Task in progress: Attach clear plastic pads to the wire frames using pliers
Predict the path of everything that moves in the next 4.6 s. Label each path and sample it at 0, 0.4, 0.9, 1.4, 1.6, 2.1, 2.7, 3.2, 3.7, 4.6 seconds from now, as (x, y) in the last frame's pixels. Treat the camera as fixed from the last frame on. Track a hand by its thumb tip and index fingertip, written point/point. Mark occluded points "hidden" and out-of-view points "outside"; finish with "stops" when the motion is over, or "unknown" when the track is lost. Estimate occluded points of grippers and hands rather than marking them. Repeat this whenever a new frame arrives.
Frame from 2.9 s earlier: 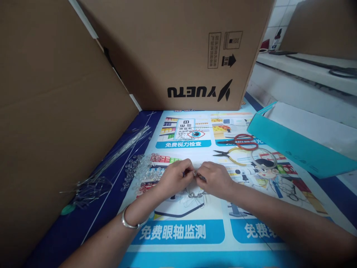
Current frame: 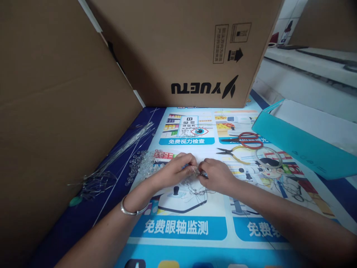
left hand: (194, 167)/(195, 170) (192, 171)/(196, 174) (192, 172)/(192, 176) (191, 172)/(194, 176) (190, 173)/(194, 175) (191, 171)/(193, 174) (195, 173)/(192, 177) stops

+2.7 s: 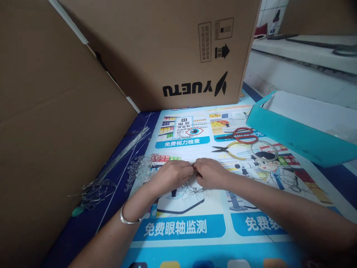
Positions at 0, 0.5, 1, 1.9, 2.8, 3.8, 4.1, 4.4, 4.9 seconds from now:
left hand: (190, 173)/(188, 177) (191, 174)/(188, 179) (192, 173)/(188, 179) (191, 174)/(187, 179) (191, 169)/(191, 173) (188, 169)/(192, 171) (190, 170)/(190, 172) (190, 170)/(189, 173) (190, 168)/(193, 167)

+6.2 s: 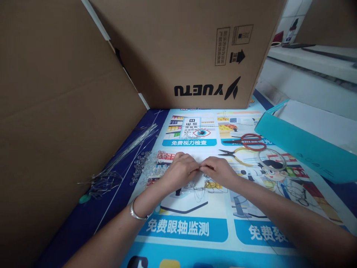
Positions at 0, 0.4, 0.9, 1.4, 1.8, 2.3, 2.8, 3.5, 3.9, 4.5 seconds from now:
left hand: (197, 170)/(198, 172) (196, 172)/(197, 172) (194, 173)/(195, 172) stops

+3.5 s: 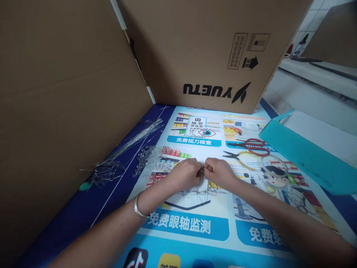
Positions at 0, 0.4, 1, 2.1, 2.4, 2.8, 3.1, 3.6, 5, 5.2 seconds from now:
yellow-handled pliers: (243, 159) (243, 159) (243, 159) (243, 161) (246, 163) (244, 164) (245, 162) (229, 173) (223, 178) (231, 170)
right hand: (207, 169)/(208, 171) (207, 169)/(208, 171) (206, 169)/(206, 170) (241, 161)/(235, 154) (247, 170)/(240, 157) (246, 170)/(241, 162) (248, 168)/(242, 162) (228, 176)/(225, 174) (222, 179)/(219, 178) (230, 172)/(225, 168)

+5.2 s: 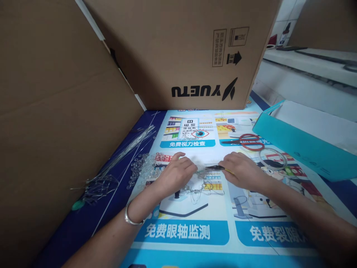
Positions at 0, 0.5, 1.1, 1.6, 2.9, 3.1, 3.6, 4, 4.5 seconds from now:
yellow-handled pliers: (226, 169) (231, 159) stops
left hand: (191, 169)/(194, 173) (194, 170)/(196, 171) (193, 172)/(193, 173) (192, 172)/(195, 173) (193, 175)/(193, 177) (193, 176)/(195, 176) (193, 176)/(194, 177) (196, 178)/(193, 179) (198, 179)/(194, 178)
right hand: (225, 171)/(220, 167) (200, 170)/(199, 165) (205, 167)/(202, 170) (204, 167)/(203, 169) (203, 170)/(203, 172) (204, 171)/(204, 173) (203, 171)/(203, 174) (201, 171)/(201, 173) (200, 171)/(199, 172)

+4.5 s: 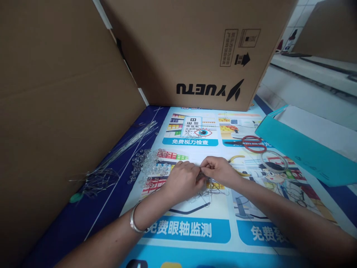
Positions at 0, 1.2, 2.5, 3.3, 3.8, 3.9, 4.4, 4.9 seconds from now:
yellow-handled pliers: (234, 159) (234, 159) (222, 170) stops
left hand: (202, 177)/(197, 176) (196, 170)/(196, 172) (192, 174)/(198, 172) (194, 174)/(200, 172) (196, 174)/(200, 175) (196, 174)/(199, 175) (194, 173)/(198, 174) (198, 176)/(200, 177)
right hand: (203, 170)/(202, 170) (204, 167)/(202, 165) (218, 175)/(220, 170) (215, 171)/(216, 166) stops

